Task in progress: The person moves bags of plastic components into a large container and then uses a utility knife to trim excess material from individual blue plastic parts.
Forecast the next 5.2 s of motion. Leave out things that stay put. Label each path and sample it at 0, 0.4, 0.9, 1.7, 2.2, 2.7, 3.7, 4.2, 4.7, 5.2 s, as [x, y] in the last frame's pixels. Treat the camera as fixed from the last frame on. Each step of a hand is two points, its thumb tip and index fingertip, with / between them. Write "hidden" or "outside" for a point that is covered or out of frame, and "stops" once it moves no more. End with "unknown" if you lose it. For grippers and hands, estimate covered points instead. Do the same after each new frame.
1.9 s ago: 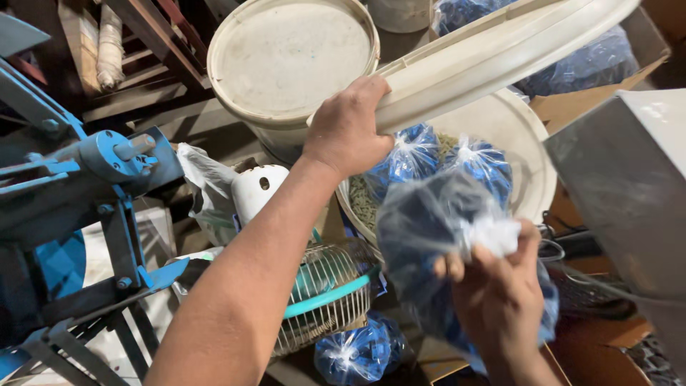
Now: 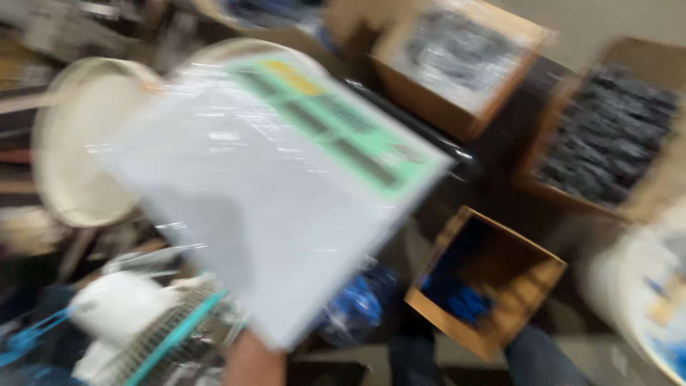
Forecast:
grey weighing scale: [273, 188] [249, 205] hidden hidden hidden hidden hidden hidden hidden hidden
small open cardboard box: [486, 282] [486, 282] [486, 282] [477, 280] [520, 349] [493, 362] stops
pile of small blue plastic parts: [459, 281] [459, 281] [459, 281] [449, 277] [507, 357] [487, 378] outside outside outside [460, 365]
left hand: [301, 241]/[289, 224] [412, 367]/[384, 348] outside [446, 323]/[432, 319] [492, 385]/[473, 372] outside outside outside outside outside

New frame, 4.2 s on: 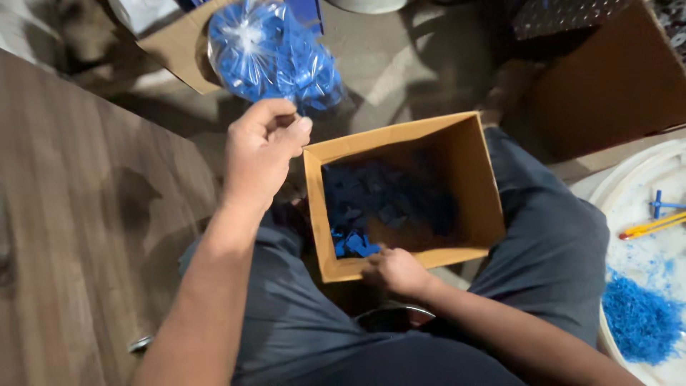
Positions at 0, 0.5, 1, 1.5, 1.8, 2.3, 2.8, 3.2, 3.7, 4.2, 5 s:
small open cardboard box: [402, 196] [398, 181] stops
pile of small blue plastic parts: [381, 206] [365, 151] [372, 147] [365, 163] [366, 164] [370, 159] [373, 181] [369, 174] [364, 164] [368, 171] [365, 176]
left hand: [303, 124]/[297, 114] [338, 157]/[333, 125] [334, 190]/[331, 159] [343, 180]/[336, 148] [329, 166]/[321, 138] [327, 185]/[320, 154] [339, 198]/[333, 165] [338, 203]/[332, 165] [339, 210]/[332, 171] [344, 194]/[341, 161] [331, 192]/[326, 164]
right hand: [365, 278]/[367, 275] [413, 254]/[421, 256] [402, 179]/[407, 164] [382, 225]/[394, 224] [417, 196]/[408, 204] [430, 178]/[416, 181] [445, 178]/[439, 184] [437, 183]/[445, 183] [395, 189]/[399, 177] [420, 173]/[422, 163] [417, 214]/[420, 207]

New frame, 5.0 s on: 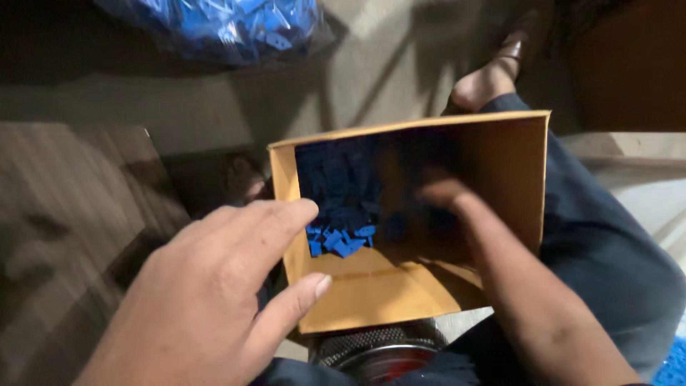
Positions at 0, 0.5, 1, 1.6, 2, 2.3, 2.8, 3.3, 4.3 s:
pile of small blue plastic parts: [359, 195] [361, 188] [360, 192] [364, 185] [369, 184] [371, 184] [389, 174] stops
left hand: [313, 284]/[300, 215] [313, 283]/[302, 214] [321, 283]/[308, 215] [323, 288]/[314, 213] [324, 294]/[316, 216] [327, 294]/[319, 216] stops
right hand: [408, 189]/[410, 175] [419, 191]/[423, 169] [416, 245]/[417, 230] [380, 227]/[386, 209] [376, 228]/[381, 205] [392, 226]/[389, 217] [413, 222]/[411, 215] [372, 235]/[375, 232] [377, 194]/[377, 172]

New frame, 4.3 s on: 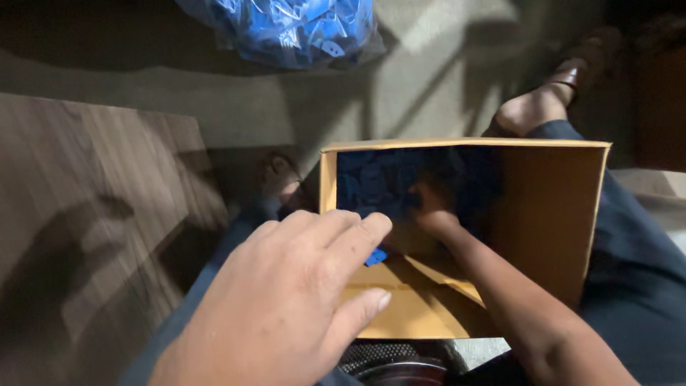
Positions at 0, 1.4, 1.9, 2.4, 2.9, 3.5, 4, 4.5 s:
pile of small blue plastic parts: [418, 188] [411, 189] [425, 195] [449, 199] [427, 193] [426, 190] [431, 196] [438, 196]
left hand: [380, 302]/[379, 225] [380, 319]/[383, 236] [375, 309]/[377, 231] [380, 301]/[376, 224] [347, 272]/[323, 208] [351, 283]/[335, 221] [349, 291]/[336, 224] [355, 276]/[339, 213]
right hand: [407, 207]/[410, 185] [396, 173]/[398, 170] [386, 223]/[401, 209] [480, 212]/[489, 219] [377, 182]/[394, 145] [375, 182]/[380, 159] [389, 181]/[392, 156] [425, 199]/[424, 189]

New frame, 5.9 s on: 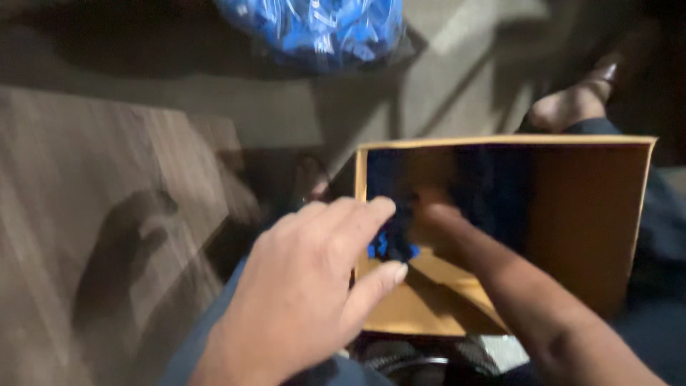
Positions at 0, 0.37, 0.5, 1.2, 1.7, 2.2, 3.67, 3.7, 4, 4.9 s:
pile of small blue plastic parts: [466, 195] [475, 198] [475, 187] [470, 203] [471, 202] [475, 195] [477, 198] [478, 201] [480, 189] [485, 205]
left hand: [399, 273]/[384, 209] [399, 276]/[386, 213] [400, 277]/[386, 210] [394, 279]/[381, 213] [402, 273]/[389, 209] [396, 266]/[383, 201] [384, 269]/[370, 205] [384, 270]/[370, 205] [389, 272]/[375, 206] [397, 302]/[392, 225]
right hand: [412, 214]/[412, 192] [480, 195]/[480, 194] [465, 219]/[464, 202] [390, 229]/[388, 224] [392, 229]/[384, 225] [407, 226]/[402, 213] [402, 249]/[403, 246] [403, 249]/[403, 245] [456, 257]/[460, 256] [386, 237]/[386, 234]

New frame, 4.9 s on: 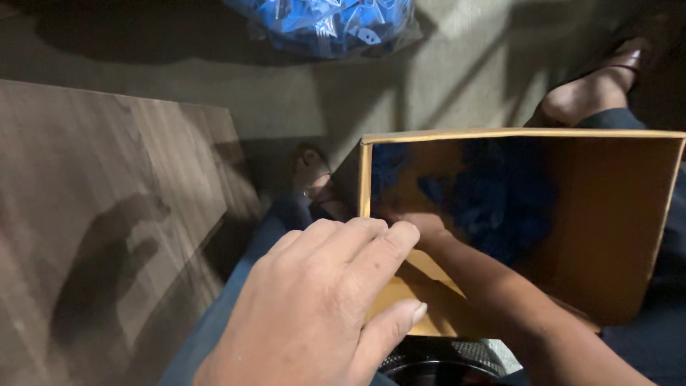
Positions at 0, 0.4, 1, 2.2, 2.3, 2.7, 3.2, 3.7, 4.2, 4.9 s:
small open cardboard box: [517, 231] [517, 231] [517, 231] [517, 231] [517, 231] [517, 231] [517, 231] [473, 214] [515, 224] [592, 142]
pile of small blue plastic parts: [493, 198] [495, 197] [492, 197] [494, 196] [494, 197] [488, 202] [487, 197] [473, 205] [456, 190] [534, 127]
left hand: [415, 320]/[409, 234] [406, 303]/[396, 223] [405, 307]/[397, 229] [393, 309]/[385, 231] [392, 307]/[381, 228] [383, 290]/[368, 216] [346, 208]/[320, 162] [350, 197]/[331, 187] [347, 152]/[341, 146] [436, 179]/[413, 151]
right hand: [389, 231]/[389, 228] [415, 249]/[418, 241] [393, 235]/[397, 232] [411, 230]/[416, 225] [397, 210]/[398, 200] [392, 214]/[392, 207] [473, 272]/[473, 244] [481, 267]/[478, 267] [536, 264]/[535, 258] [557, 274]/[555, 257]

